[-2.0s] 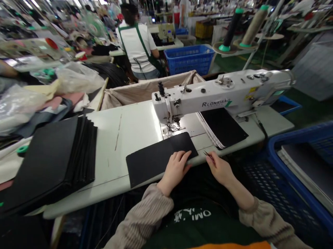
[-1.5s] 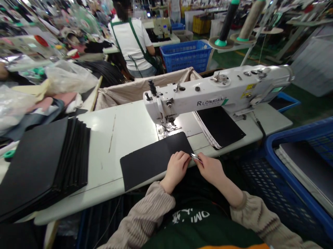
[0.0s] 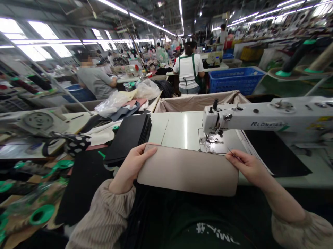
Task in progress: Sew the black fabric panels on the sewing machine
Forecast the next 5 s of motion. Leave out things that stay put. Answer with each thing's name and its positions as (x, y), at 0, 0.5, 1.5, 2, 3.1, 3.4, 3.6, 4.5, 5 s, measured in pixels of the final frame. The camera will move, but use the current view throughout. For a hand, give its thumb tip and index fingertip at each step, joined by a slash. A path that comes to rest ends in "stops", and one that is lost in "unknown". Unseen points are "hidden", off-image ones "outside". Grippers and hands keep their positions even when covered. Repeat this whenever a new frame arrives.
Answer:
black fabric panel: (188, 170) (125, 127) (126, 138) stops
black fabric panel: (276, 152) (276, 152) (215, 186) (194, 181) (200, 171) (200, 171) (200, 171) (200, 169) (197, 163)
metal thread snips: (234, 156) (278, 176) (226, 155) (210, 149) stops
left hand: (156, 147)/(158, 146) (126, 144)/(130, 136) (223, 176)/(230, 165) (200, 162)/(203, 150) (207, 156)/(208, 145) (207, 156)/(208, 146) (207, 156)/(209, 146) (205, 154)/(209, 146) (204, 153)/(208, 147)
right hand: (228, 157)/(226, 161) (270, 177)/(268, 161) (211, 171)/(207, 170) (213, 151)/(206, 144) stops

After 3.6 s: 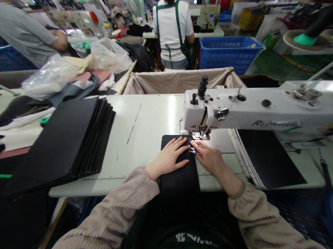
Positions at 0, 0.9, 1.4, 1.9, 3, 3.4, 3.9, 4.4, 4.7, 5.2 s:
black fabric panel: (180, 178) (179, 175) (176, 166) (176, 151) (175, 130) (175, 123) (174, 116) stops
left hand: (188, 162)/(191, 147) (186, 159)/(191, 147) (185, 158)/(191, 149) (185, 156)/(191, 149) (183, 154)/(190, 146) (184, 152)/(189, 144) (185, 147)/(188, 136) (185, 146)/(188, 135) stops

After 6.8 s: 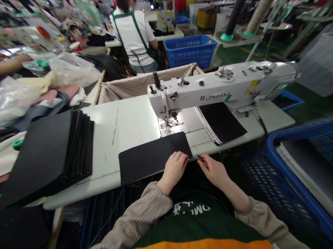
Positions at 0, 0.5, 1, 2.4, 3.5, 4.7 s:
black fabric panel: (154, 158) (157, 155) (155, 157) (129, 171) (128, 169) (88, 187)
metal thread snips: (201, 158) (197, 159) (193, 159) (175, 163) (178, 166) (146, 178)
left hand: (188, 160)/(188, 160) (188, 158)/(188, 159) (188, 159)/(189, 161) (119, 189)/(124, 184) (121, 189)/(119, 187) (129, 194)/(127, 188)
right hand: (200, 162)/(201, 163) (198, 162)/(200, 164) (194, 161)/(197, 164) (177, 164)/(173, 159) (178, 166)/(173, 161) (133, 188)/(146, 193)

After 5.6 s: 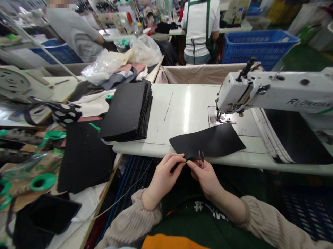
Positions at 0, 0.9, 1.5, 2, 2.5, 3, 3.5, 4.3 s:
black fabric panel: (209, 142) (192, 157) (108, 76) (126, 106) (129, 106) stops
black fabric panel: (294, 136) (294, 136) (294, 136) (295, 135) (288, 132) (261, 152) (196, 157) (202, 155)
metal thread snips: (201, 160) (248, 149) (260, 148) (300, 162) (321, 155) (258, 185) (243, 140) (223, 130)
left hand: (182, 165)/(185, 161) (159, 125)/(158, 131) (19, 41)/(6, 18) (138, 132)/(141, 123) (193, 130)/(195, 128) (267, 133)/(264, 132) (194, 140)/(192, 123) (218, 139)/(218, 126)
right hand: (190, 162)/(196, 168) (235, 151)/(239, 158) (249, 147)/(245, 133) (291, 158)/(291, 144) (310, 152)/(308, 152) (257, 183)/(255, 182) (247, 140)/(240, 134) (226, 131)/(220, 122)

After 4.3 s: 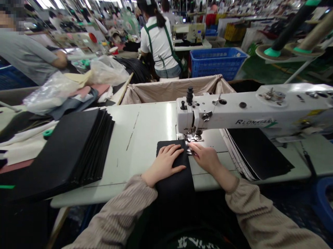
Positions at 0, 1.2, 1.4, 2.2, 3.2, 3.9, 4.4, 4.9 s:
black fabric panel: (175, 183) (177, 178) (178, 177) (174, 169) (174, 144) (172, 132) (170, 124) (169, 121)
left hand: (186, 167)/(186, 150) (188, 164)/(188, 148) (187, 163)/(187, 147) (184, 160)/(187, 149) (182, 157)/(187, 150) (180, 155)/(186, 148) (181, 151)/(184, 142) (182, 149)/(183, 139)

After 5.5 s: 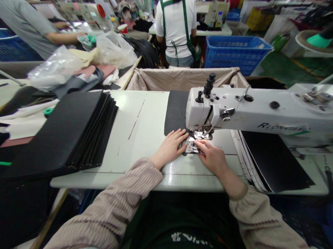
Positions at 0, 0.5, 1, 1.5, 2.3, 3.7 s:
black fabric panel: (177, 113) (178, 114) (160, 124) (163, 167) (172, 173) (171, 174)
metal thread snips: (196, 151) (199, 151) (201, 150) (212, 161) (228, 201) (226, 189)
left hand: (186, 145)/(189, 135) (186, 145)/(188, 134) (162, 144)/(163, 135) (133, 181)/(140, 181) (209, 192)/(209, 191) (199, 207)/(192, 207)
right hand: (200, 152)/(194, 141) (201, 152)/(196, 142) (203, 151)/(200, 139) (213, 165)/(207, 154) (226, 204)/(227, 202) (223, 194)/(224, 192)

